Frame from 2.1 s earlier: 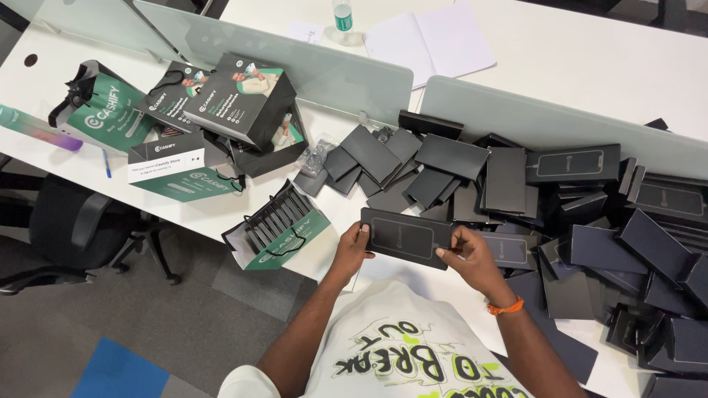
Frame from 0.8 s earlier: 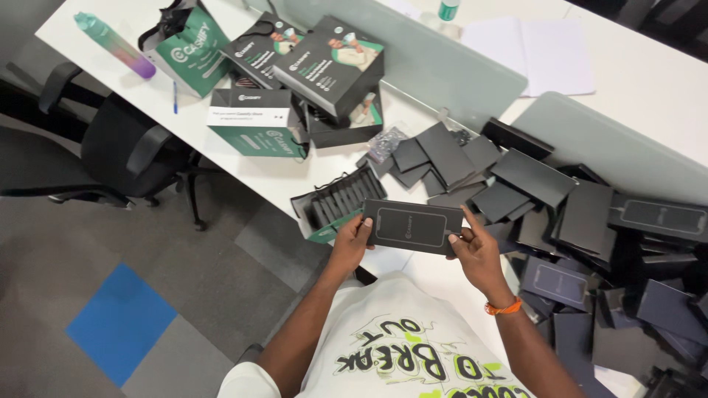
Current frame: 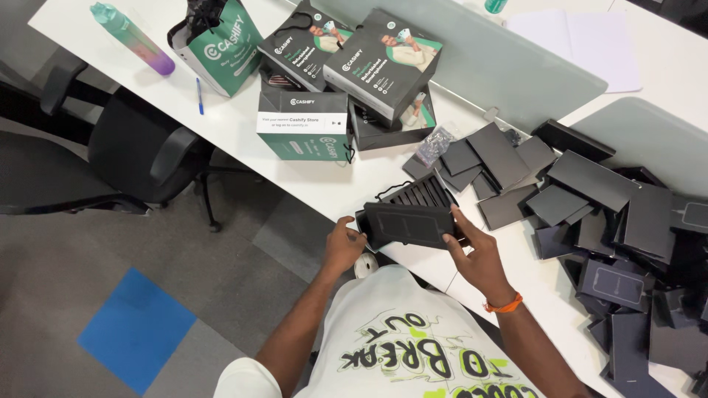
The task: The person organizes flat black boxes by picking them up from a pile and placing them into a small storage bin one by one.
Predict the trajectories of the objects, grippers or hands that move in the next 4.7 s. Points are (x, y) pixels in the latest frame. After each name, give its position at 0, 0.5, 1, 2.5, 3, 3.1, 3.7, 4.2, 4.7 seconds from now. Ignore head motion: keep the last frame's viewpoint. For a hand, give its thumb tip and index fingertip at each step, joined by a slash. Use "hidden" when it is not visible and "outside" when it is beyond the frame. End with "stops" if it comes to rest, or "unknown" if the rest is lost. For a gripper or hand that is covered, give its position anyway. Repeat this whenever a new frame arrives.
flat black box with phone outline: (409, 226) (385, 226) (374, 228) (373, 230) (372, 228) (372, 228) hidden hidden hidden
left hand: (363, 236)/(352, 219) (367, 235)/(353, 215) (370, 237)/(353, 212) (374, 238)/(357, 211) (373, 235)/(353, 205) (372, 233)/(360, 208) (394, 250)/(379, 204) (398, 245)/(385, 199) (398, 244)/(387, 202)
right hand: (444, 238)/(452, 205) (408, 232)/(413, 214) (388, 244)/(386, 224) (395, 251)/(383, 232) (409, 244)/(396, 228) (414, 242)/(405, 228) (413, 257)/(406, 245) (412, 260)/(409, 252) (412, 259)/(409, 251)

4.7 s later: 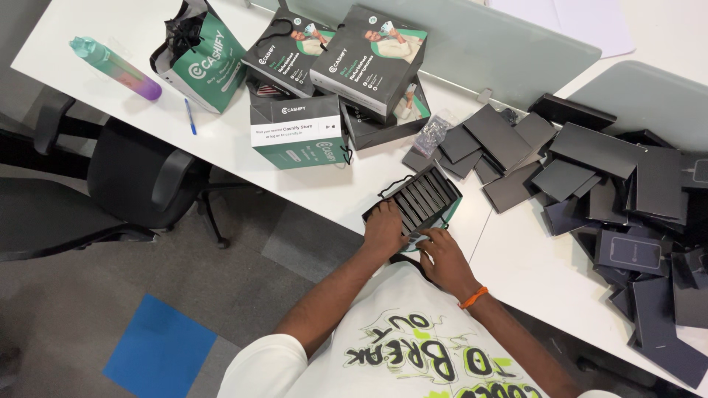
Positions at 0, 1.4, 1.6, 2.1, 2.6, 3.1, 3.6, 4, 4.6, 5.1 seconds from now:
flat black box with phone outline: (658, 182) (658, 182) (658, 182) (658, 182) (658, 182) (658, 182) (658, 182) (656, 174) (672, 203) (615, 224)
left hand: (407, 241)/(390, 200) (383, 211)/(384, 199) (383, 212)/(385, 198) (392, 206)/(392, 197) (458, 213)/(465, 204) (456, 277)/(452, 257) (466, 281)/(454, 258) (467, 281)/(454, 258) (471, 277)/(457, 258) (581, 237)/(572, 202)
right hand: (423, 255)/(419, 247) (430, 253)/(424, 235) (437, 250)/(433, 231) (479, 271)/(479, 254) (527, 279)/(527, 264) (573, 275)/(573, 261) (614, 235)/(643, 217) (600, 210)/(645, 199) (640, 233)/(665, 226) (639, 250)/(599, 236)

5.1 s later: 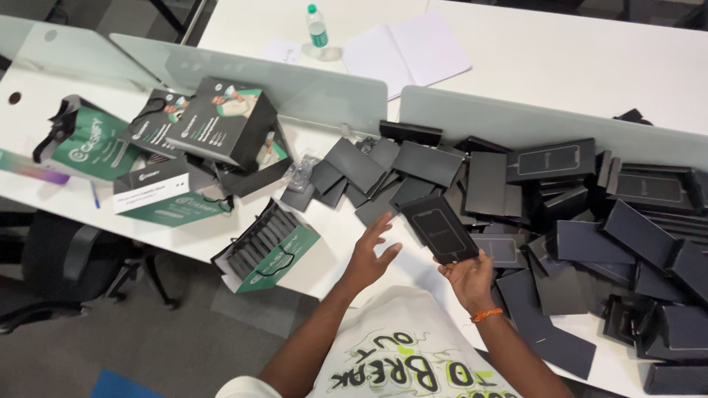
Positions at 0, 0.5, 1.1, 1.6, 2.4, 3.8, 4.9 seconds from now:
flat black box with phone outline: (438, 229) (412, 247) (381, 248) (407, 239) (417, 238) (427, 240) (389, 255)
left hand: (399, 246)/(388, 214) (388, 239)/(386, 218) (363, 227)/(340, 206) (389, 263)/(383, 229) (397, 266)/(392, 228) (391, 265)/(391, 236) (344, 265)/(345, 240)
right hand: (480, 250)/(449, 241) (456, 256)/(420, 260) (413, 274)/(403, 251) (415, 264)/(415, 250) (435, 249)/(424, 256) (455, 234)/(459, 215) (431, 248)/(431, 243)

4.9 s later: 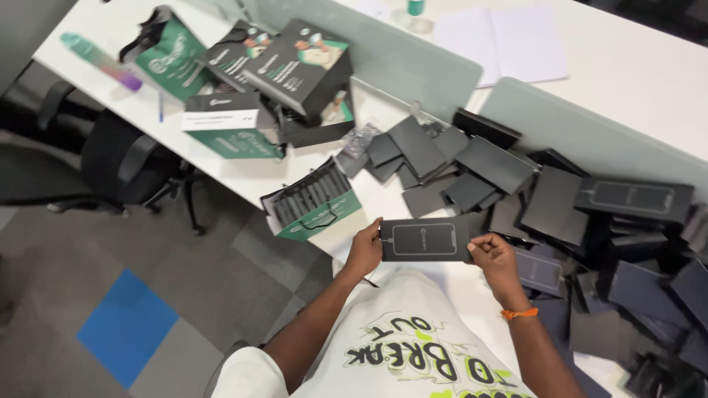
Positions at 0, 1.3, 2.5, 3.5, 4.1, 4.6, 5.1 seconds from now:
flat black box with phone outline: (426, 240) (345, 187) (333, 190) (308, 201) (299, 203) (291, 205) (299, 209)
green paper bag of black boxes: (312, 201) (277, 195) (282, 200) (292, 192) stops
left hand: (375, 239)/(381, 215) (290, 220)/(301, 215) (297, 222)/(303, 215) (298, 209)/(303, 194) (294, 203)/(302, 195) (297, 205)/(304, 194) (296, 209)/(300, 187)
right hand: (469, 243)/(469, 239) (366, 211)/(387, 185) (354, 208)/(368, 184) (333, 209)/(331, 187) (312, 216)/(316, 203) (295, 228)/(295, 215) (305, 225)/(302, 211)

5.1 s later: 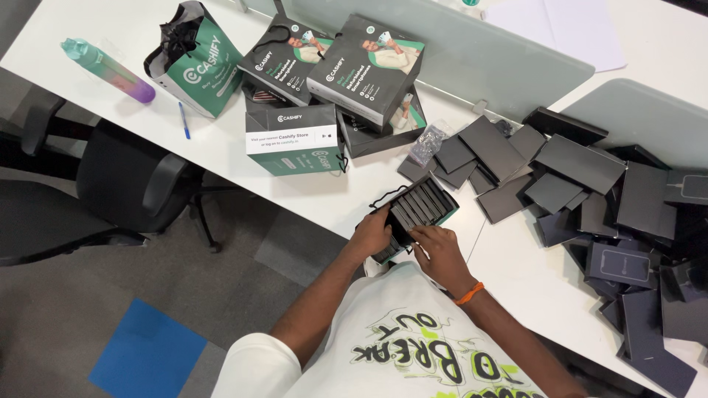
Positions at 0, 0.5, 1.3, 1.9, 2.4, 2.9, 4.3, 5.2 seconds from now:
green paper bag of black boxes: (410, 218) (410, 218) (408, 219) (409, 219) (410, 220) (408, 218) (402, 224) (435, 218)
left hand: (387, 228)/(386, 203) (396, 217)/(396, 204) (391, 217)/(391, 201) (394, 219)/(393, 197) (406, 216)/(404, 196) (426, 225)/(424, 195) (427, 225)/(438, 201) (450, 299)/(439, 277)
right hand: (414, 247)/(410, 233) (421, 257)/(407, 232) (424, 264)/(415, 236) (425, 265)/(420, 247) (430, 259)/(421, 243) (470, 275)/(472, 264) (500, 312)/(502, 301) (550, 313)/(550, 287)

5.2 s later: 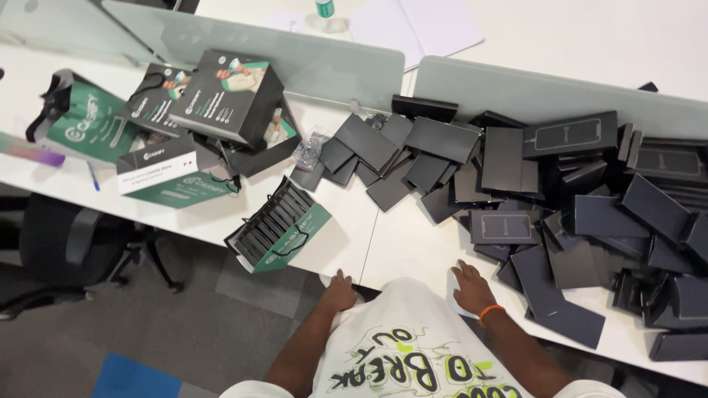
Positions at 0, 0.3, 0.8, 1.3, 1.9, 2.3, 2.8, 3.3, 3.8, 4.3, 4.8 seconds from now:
flat black box with phone outline: (366, 143) (366, 143) (366, 143) (366, 143) (371, 148) (381, 219) (395, 209) (379, 237) (367, 245) (395, 226) (409, 227)
left hand: (357, 294)/(350, 275) (357, 292)/(351, 280) (359, 288)/(346, 266) (306, 284)/(286, 285) (304, 265)/(296, 274) (311, 261)/(305, 275) (358, 262)/(340, 251) (402, 273)/(378, 226) (380, 261)/(381, 237) (368, 240)/(348, 222) (371, 243)/(367, 225)
right hand: (455, 292)/(453, 266) (456, 293)/(451, 269) (429, 275)/(420, 247) (401, 226)/(402, 197) (386, 179)/(393, 147) (400, 250)/(405, 215) (401, 246)/(419, 209) (392, 286)/(390, 232) (408, 283)/(401, 233) (427, 245)/(425, 232) (449, 226)/(452, 195)

